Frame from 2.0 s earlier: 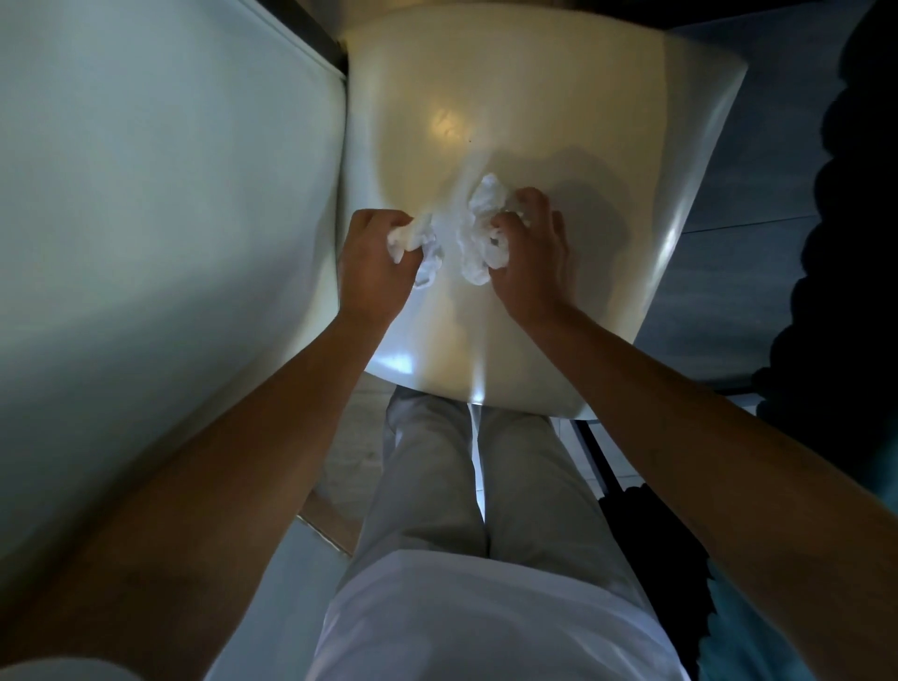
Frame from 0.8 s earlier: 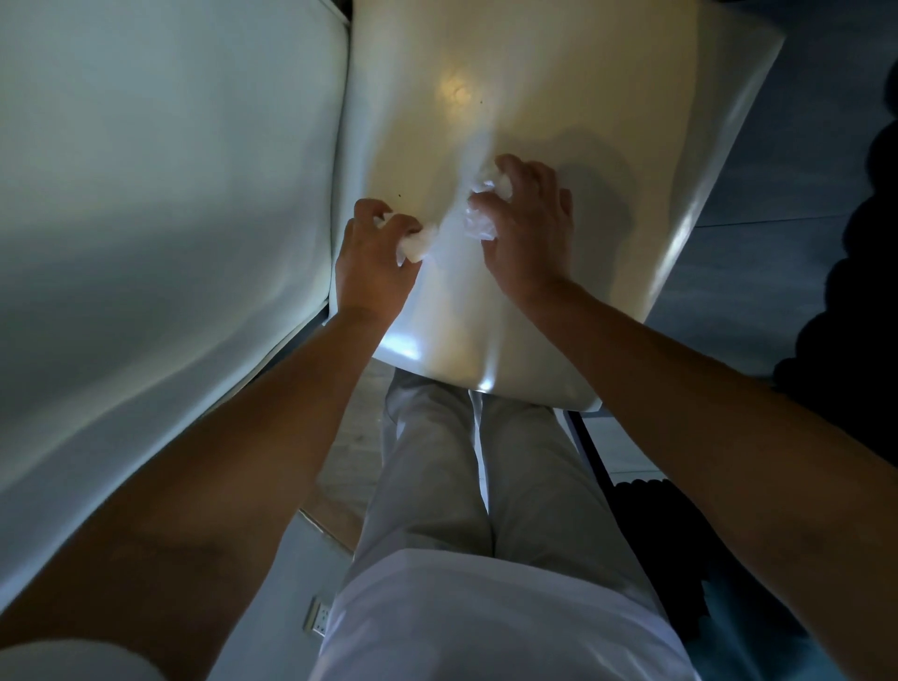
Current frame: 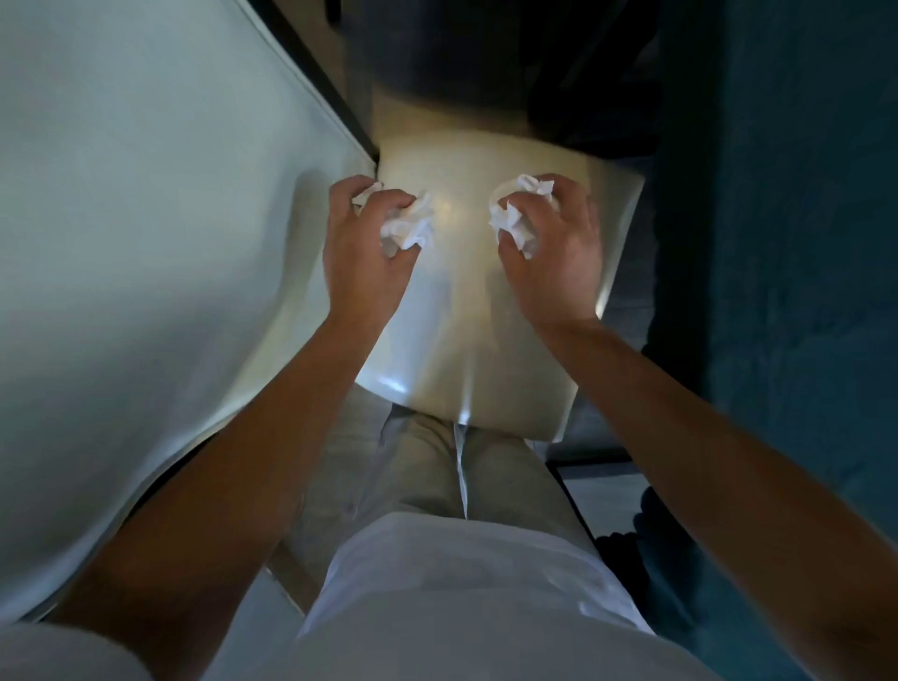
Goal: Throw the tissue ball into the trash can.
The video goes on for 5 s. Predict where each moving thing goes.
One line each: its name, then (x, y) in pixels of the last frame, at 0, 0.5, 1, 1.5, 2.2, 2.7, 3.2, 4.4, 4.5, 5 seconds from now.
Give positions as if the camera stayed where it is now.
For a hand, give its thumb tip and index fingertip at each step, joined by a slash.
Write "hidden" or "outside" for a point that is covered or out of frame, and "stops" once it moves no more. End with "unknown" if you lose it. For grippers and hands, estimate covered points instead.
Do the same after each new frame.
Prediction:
crumpled white tissue wad: (404, 220) (425, 32) hidden hidden hidden hidden hidden hidden hidden hidden
crumpled white tissue wad: (518, 211) (631, 88) hidden hidden hidden hidden hidden hidden hidden hidden
left hand: (416, 238)/(405, 204) (455, 71)/outside unknown
right hand: (515, 233)/(514, 208) (610, 143)/(610, 85) unknown

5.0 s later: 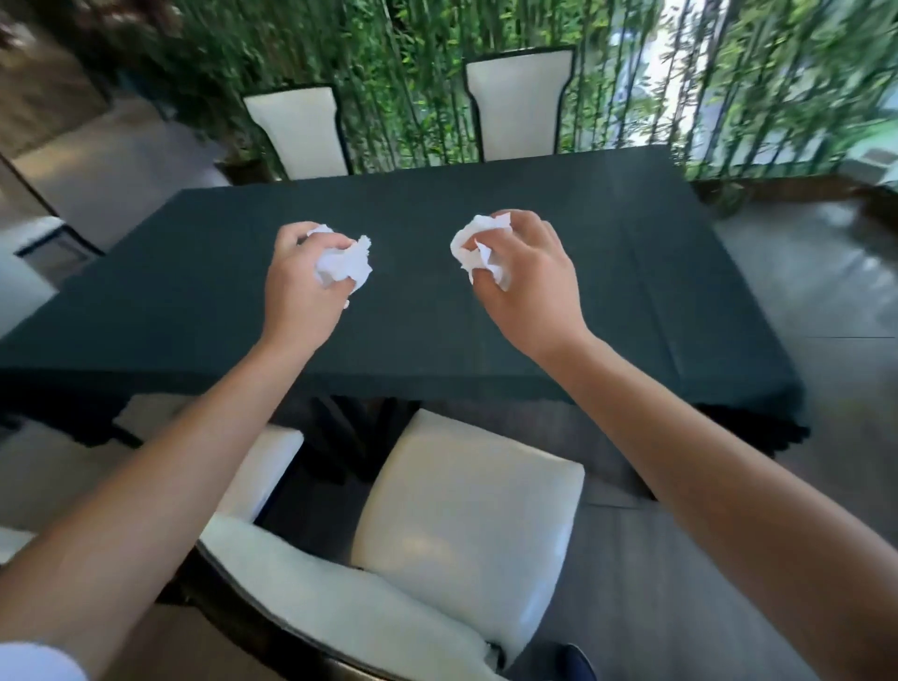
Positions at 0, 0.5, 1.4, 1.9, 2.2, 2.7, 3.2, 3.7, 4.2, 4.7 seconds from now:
crumpled white tissue wad: (344, 261) (319, 278) (187, 293) (57, 319) (35, 339) outside outside outside outside outside
crumpled white tissue wad: (480, 247) (424, 281) (276, 290) (163, 305) (145, 310) outside outside outside (3, 375) (69, 398)
left hand: (353, 277)/(357, 250) (327, 292)/(321, 269) (191, 305)/(190, 287) (70, 323)/(64, 309) (46, 348)/(36, 327) outside outside outside outside outside
right hand: (485, 270)/(469, 249) (424, 302)/(415, 281) (275, 303)/(271, 286) (165, 317)/(157, 304) (146, 321)/(140, 312) (5, 294)/outside outside outside (10, 377)/(1, 377) (75, 402)/(69, 404)

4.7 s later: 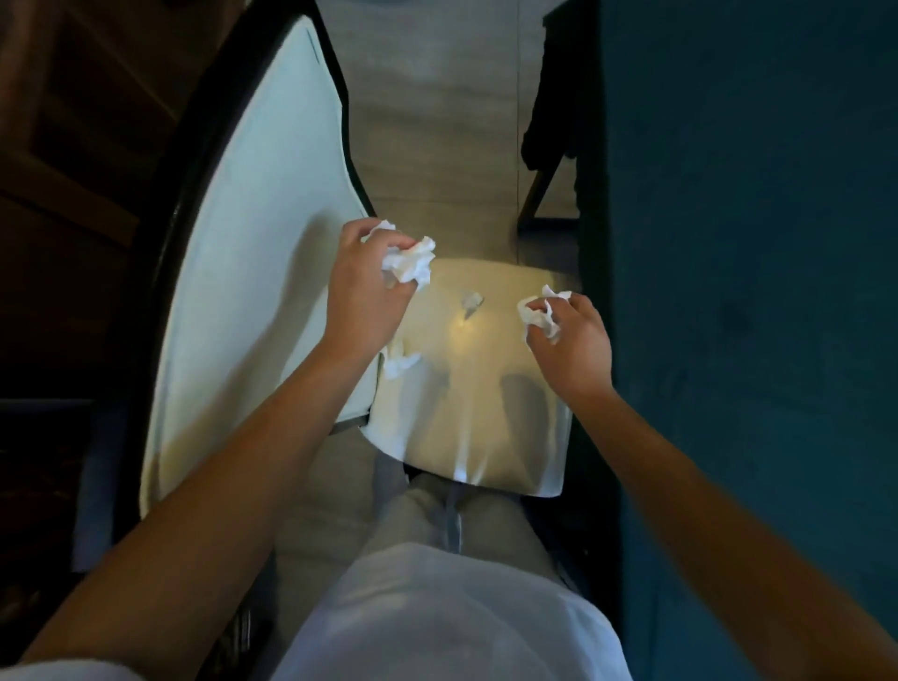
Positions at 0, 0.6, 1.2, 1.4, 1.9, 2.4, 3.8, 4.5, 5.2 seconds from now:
crumpled white tissue wad: (408, 260) (419, 332) (406, 343) (409, 349) (411, 357) (408, 352) (423, 297) (16, 146) (13, 59)
crumpled white tissue wad: (542, 310) (509, 291) (460, 286) (460, 293) (465, 306) (473, 317) (574, 261) (510, 200) (436, 58)
left hand: (406, 282)/(408, 248) (421, 341)/(417, 323) (402, 351)/(402, 339) (407, 359)/(405, 346) (419, 369)/(408, 348) (406, 369)/(410, 350) (427, 327)/(435, 283) (129, 243)/(7, 107) (184, 168)/outside
right hand: (535, 330)/(532, 310) (503, 299)/(502, 287) (460, 290)/(461, 278) (461, 299)/(462, 288) (466, 317)/(468, 300) (474, 328)/(474, 317) (544, 290)/(555, 241) (442, 265)/(457, 95) (363, 136)/outside

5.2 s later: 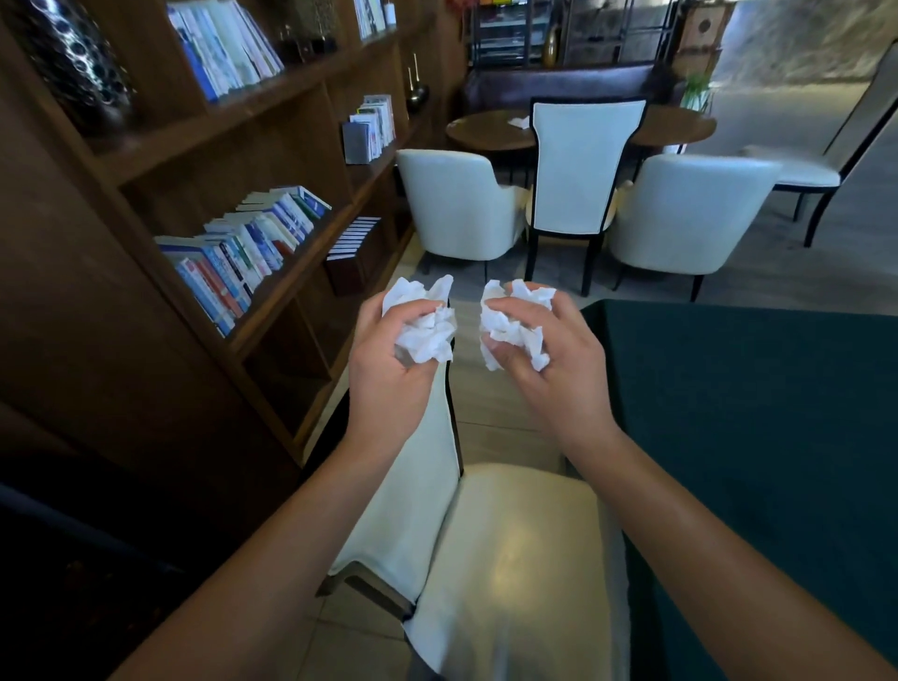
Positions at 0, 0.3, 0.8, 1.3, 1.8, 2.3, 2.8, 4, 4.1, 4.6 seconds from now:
crumpled white tissue wad: (422, 320) (392, 308) (304, 270) (258, 269) (250, 263) (249, 228) (276, 195) (435, 134) (452, 136) (527, 130)
crumpled white tissue wad: (514, 324) (516, 322) (423, 292) (369, 292) (351, 278) (320, 241) (337, 216) (470, 162) (484, 163) (565, 153)
left hand: (436, 347)/(437, 308) (402, 333)/(403, 297) (322, 296)/(309, 260) (277, 281)/(255, 250) (272, 278)/(247, 238) (262, 240)/(246, 206) (282, 203)/(280, 177) (441, 145)/(439, 119) (456, 147)/(456, 122) (527, 142)/(535, 116)
right hand: (495, 338)/(494, 308) (496, 334)/(496, 305) (406, 297)/(414, 277) (349, 294)/(362, 280) (335, 281)/(345, 263) (310, 244)/(319, 228) (329, 221)/(335, 204) (463, 167)/(475, 148) (476, 169)/(488, 149) (554, 156)/(569, 141)

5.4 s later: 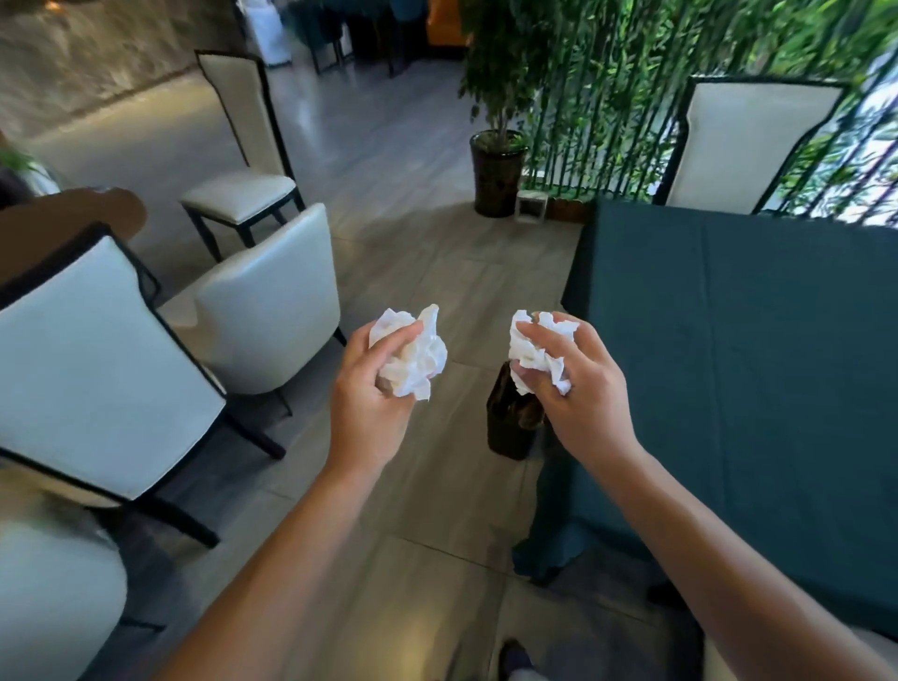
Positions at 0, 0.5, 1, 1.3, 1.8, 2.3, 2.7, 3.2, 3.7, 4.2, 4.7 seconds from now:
crumpled white tissue wad: (410, 351) (415, 291) (439, 243) (471, 238) (499, 235) (540, 263) (541, 281) (543, 311) (526, 345) (517, 376) (520, 400)
crumpled white tissue wad: (540, 351) (536, 287) (538, 257) (557, 250) (572, 258) (586, 290) (555, 325) (530, 347) (503, 365) (504, 392) (510, 414)
left hand: (420, 382)/(421, 331) (423, 300)/(429, 255) (424, 230)/(438, 201) (459, 223)/(475, 196) (498, 217)/(518, 192) (526, 231)/(548, 221) (524, 244)/(546, 240) (530, 269)/(546, 275) (524, 304)/(533, 316) (520, 343)/(528, 357) (520, 374)/(527, 383)
right hand: (519, 368)/(524, 325) (520, 289)/(522, 253) (506, 245)/(512, 217) (535, 233)/(538, 212) (562, 237)/(565, 215) (569, 256)/(580, 242) (539, 283)/(555, 278) (522, 302)/(536, 304) (505, 327)/(516, 333) (507, 362)/(516, 369) (512, 386)/(522, 396)

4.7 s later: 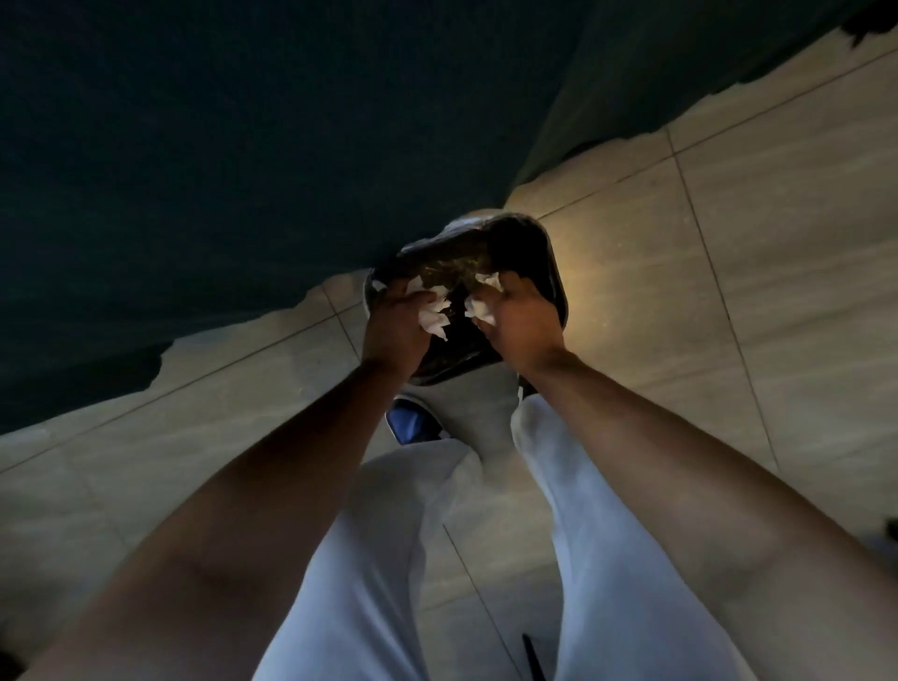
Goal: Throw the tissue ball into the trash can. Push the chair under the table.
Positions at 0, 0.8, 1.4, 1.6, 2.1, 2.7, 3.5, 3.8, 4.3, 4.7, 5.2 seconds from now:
crumpled white tissue wad: (429, 307) (451, 298) (451, 298) (451, 298) (451, 298) (451, 298) (451, 298) (451, 298) (451, 298) hidden hidden
left hand: (428, 328)/(432, 301) (432, 316)/(415, 290) (123, 524)/(113, 394) unknown
right hand: (475, 321)/(474, 289) (477, 308)/(484, 270) (613, 459)/(591, 311) unknown

